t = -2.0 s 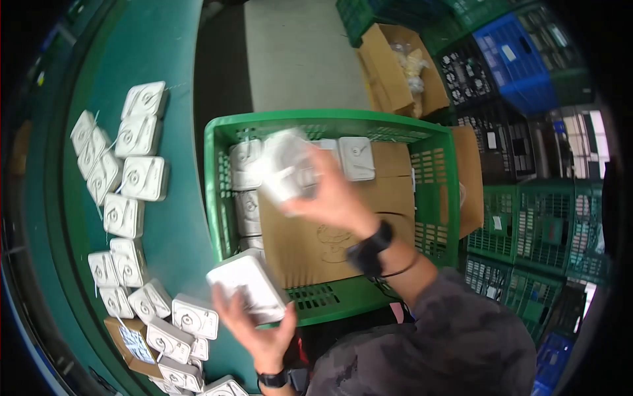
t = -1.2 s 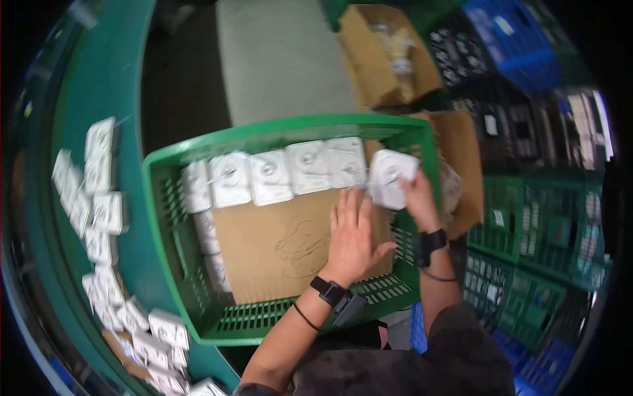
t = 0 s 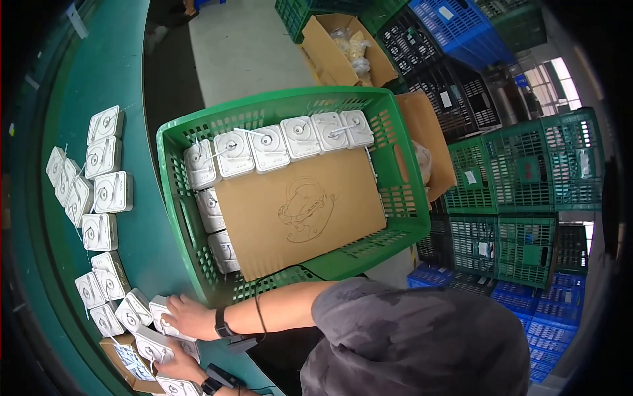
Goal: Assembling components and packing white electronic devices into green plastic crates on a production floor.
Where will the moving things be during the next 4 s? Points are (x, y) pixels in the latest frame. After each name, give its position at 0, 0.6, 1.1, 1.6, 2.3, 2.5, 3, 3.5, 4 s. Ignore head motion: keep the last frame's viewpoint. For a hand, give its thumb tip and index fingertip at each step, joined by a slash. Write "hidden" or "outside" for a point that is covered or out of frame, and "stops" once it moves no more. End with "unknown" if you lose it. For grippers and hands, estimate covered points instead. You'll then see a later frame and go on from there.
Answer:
white square device with black dot: (329, 131) (329, 131) (329, 131) (329, 131) (329, 131) (329, 131) (329, 131) (325, 133) (330, 159)
white square device: (168, 316) (212, 212) stops
white square device: (153, 345) (214, 274) (255, 216) (247, 204) stops
left hand: (165, 342)/(153, 359) (249, 296)/(192, 298) (277, 245)/(241, 226) (271, 248)/(248, 233) (288, 262)/(266, 246) (289, 262)/(268, 246) (288, 266)/(267, 247) (285, 267)/(263, 251) (278, 262)/(258, 247)
right hand: (182, 329)/(164, 316) (223, 242)/(220, 204) (261, 227)/(269, 222) (274, 203)/(285, 197) (330, 170)/(341, 140) (329, 168)/(342, 138) (328, 172)/(341, 142) (326, 167)/(336, 142) (332, 188)/(341, 162)

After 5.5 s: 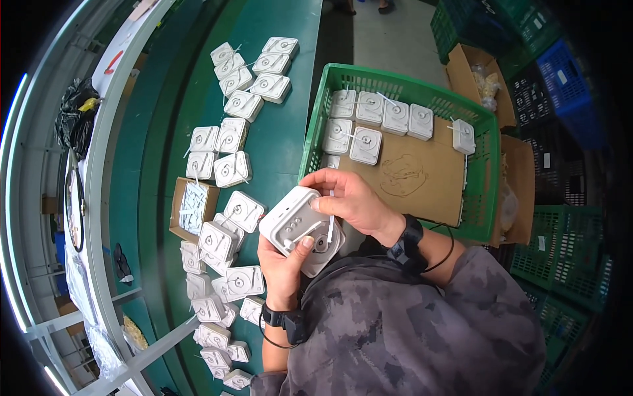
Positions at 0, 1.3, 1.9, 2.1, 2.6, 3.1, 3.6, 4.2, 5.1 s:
white square device with black dot: (302, 230) (221, 314) outside (135, 383) (131, 372) hidden hidden hidden hidden
white square device: (245, 280) (245, 280) (245, 280) (245, 280) (245, 280) (241, 285) (401, 154) (394, 145) (394, 145)
white square device: (253, 311) (253, 311) (253, 311) (253, 311) (253, 311) (255, 310) (287, 254) (427, 168) (447, 128)
left hand: (309, 239)/(285, 213) (239, 328)/(232, 327) outside (137, 395)/(141, 388) (152, 390)/(155, 385) (276, 303)/(250, 315) (300, 275)/(255, 261) (424, 191)/(402, 159) (256, 226)/(227, 236)
right hand: (312, 204)/(298, 187) (227, 310)/(219, 302) (253, 300)/(253, 294) (264, 287)/(264, 281) (281, 275)/(279, 263) (264, 295)/(242, 263) (387, 169)/(415, 153) (424, 182)/(425, 180) (273, 207)/(266, 172)

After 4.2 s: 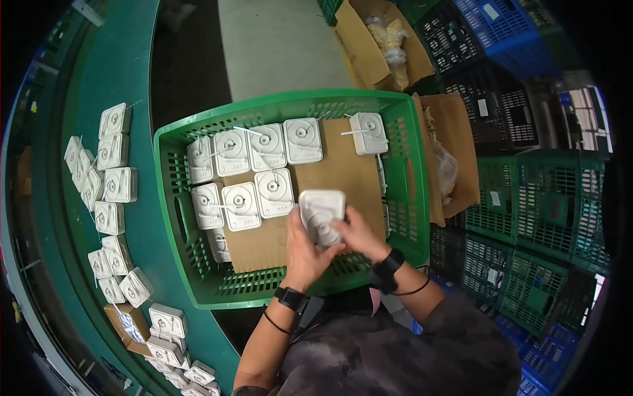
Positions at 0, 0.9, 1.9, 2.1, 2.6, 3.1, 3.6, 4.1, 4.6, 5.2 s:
white square device: (322, 216) (342, 136) stops
white square device: (167, 320) (167, 320) (315, 181) (311, 185) stops
white square device: (164, 349) (164, 349) (266, 255) (310, 221) (363, 170) (346, 184) stops
white square device: (136, 287) (136, 287) (136, 287) (136, 287) (136, 287) (132, 286) (156, 300) (220, 246) (220, 256) (220, 256)
white square device: hidden (166, 338) (166, 338) (166, 338) (166, 338) (190, 324) (188, 332) (200, 297) (262, 241) (261, 250)
left hand: (328, 242)/(288, 214) (182, 338)/(168, 355) (292, 280)/(248, 257) (326, 253)/(290, 224) (197, 307)/(169, 314) (209, 323)/(181, 330) (204, 336)/(178, 339) (223, 312)/(182, 306) (279, 274)/(239, 254) (192, 336)/(176, 353)
right hand: (328, 220)/(330, 210) (184, 320)/(159, 291) (308, 203)/(335, 170) (327, 215)/(337, 200) (370, 168)/(378, 161) (153, 290)/(128, 268) (181, 320)/(172, 275) (221, 266)/(245, 234) (269, 238)/(266, 232) (140, 271)/(120, 247)

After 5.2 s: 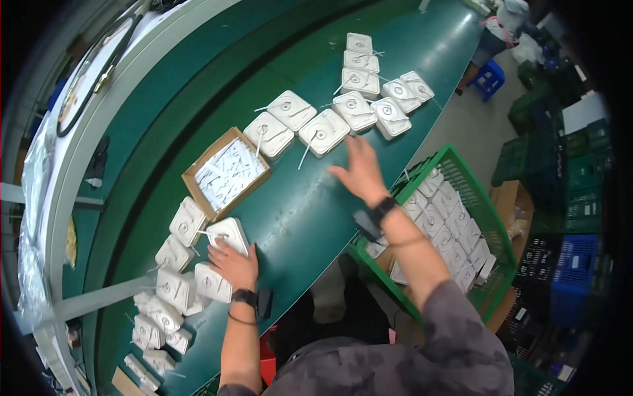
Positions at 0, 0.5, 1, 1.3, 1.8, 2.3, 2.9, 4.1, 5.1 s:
white square device: (228, 239) (280, 245) (385, 249) (412, 257) (433, 308) (423, 296) stops
white square device: (324, 132) (333, 154) (431, 295) (394, 274) (426, 272) (412, 276) stops
white square device: (188, 220) (188, 220) (188, 220) (188, 220) (188, 220) (186, 214) (200, 229) (451, 306) hidden
white square device: (391, 117) (391, 117) (391, 117) (391, 117) (391, 117) (391, 117) (425, 175) (436, 311) (436, 311)
left hand: (251, 250)/(214, 241) (296, 269)/(251, 242) (386, 276)/(373, 230) (410, 283)/(409, 238) (431, 293)/(440, 269) (196, 229)/(165, 208) (204, 247)/(173, 229) (442, 322)/(444, 304) (245, 290)/(210, 270)
right hand: (333, 169)/(349, 139) (345, 177)/(348, 158) (430, 314)/(437, 300) (405, 296)/(406, 286) (434, 308)/(433, 303) (409, 175)/(419, 161) (408, 195)/(439, 180) (467, 303)/(471, 297) (266, 157)/(272, 159)

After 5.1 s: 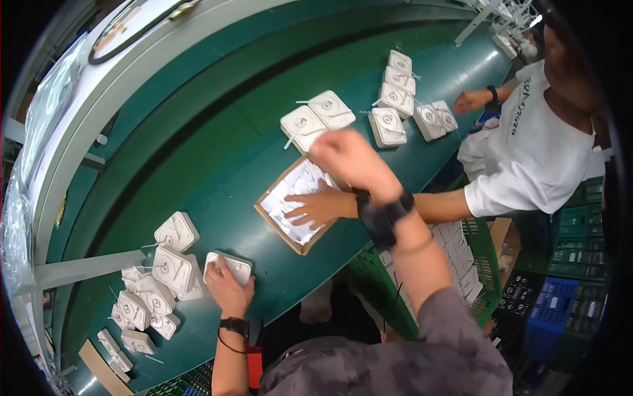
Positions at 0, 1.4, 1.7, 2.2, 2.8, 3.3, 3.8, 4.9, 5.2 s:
white square device: (228, 268) (233, 248) (233, 231) (234, 240) (291, 261) (265, 257) (255, 251) stops
white square device: (331, 110) (307, 108) (317, 109) (454, 308) (427, 336) hidden hidden hidden hidden
left hand: (251, 282)/(219, 256) (258, 261)/(219, 234) (250, 247)/(215, 217) (248, 248)/(219, 222) (302, 283)/(276, 245) (283, 275)/(258, 240) (270, 363)/(264, 364) outside (124, 375)/(135, 378)
right hand: (317, 152)/(320, 154) (305, 130)/(314, 95) (312, 128)/(337, 111) (440, 310)/(453, 321) (418, 336)/(422, 344) (412, 283)/(414, 272) (302, 280)/(303, 272) (304, 361)/(308, 358) (358, 386)/(365, 383)

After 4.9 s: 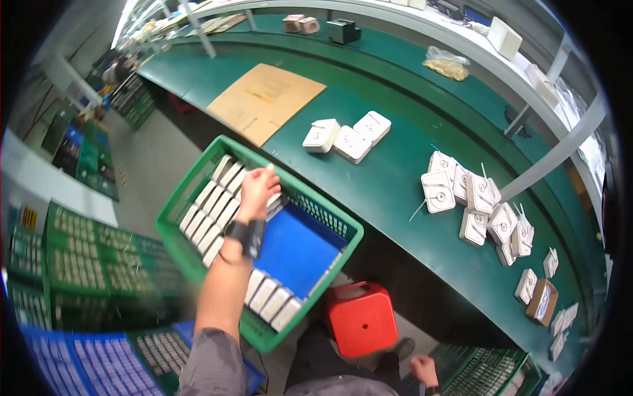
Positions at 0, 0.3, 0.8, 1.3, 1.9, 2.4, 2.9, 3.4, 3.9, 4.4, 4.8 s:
white square device with black dot: (542, 85) (542, 85) (542, 85) (542, 85) (542, 85) (542, 85) (542, 85) (542, 85) (520, 72) (390, 373) outside
printed cardboard sheet with yellow stripe: (265, 101) (267, 106) (246, 90) (312, 97) (509, 362) outside outside (483, 390) hidden hidden hidden
left hand: (265, 169)/(263, 172) (257, 127)/(245, 143) (250, 133)/(248, 139) (215, 193)/(224, 185) (417, 381)/(423, 373) (462, 395)/(464, 388) (500, 372)/(498, 367) (556, 113)/(549, 101) (530, 88)/(499, 61) (395, 375)/outside outside
right hand: (412, 360)/(411, 362) outside outside (351, 297)/(372, 272) outside outside outside outside (523, 383)/(519, 384) (517, 329)/(515, 327) (425, 386)/(423, 385)

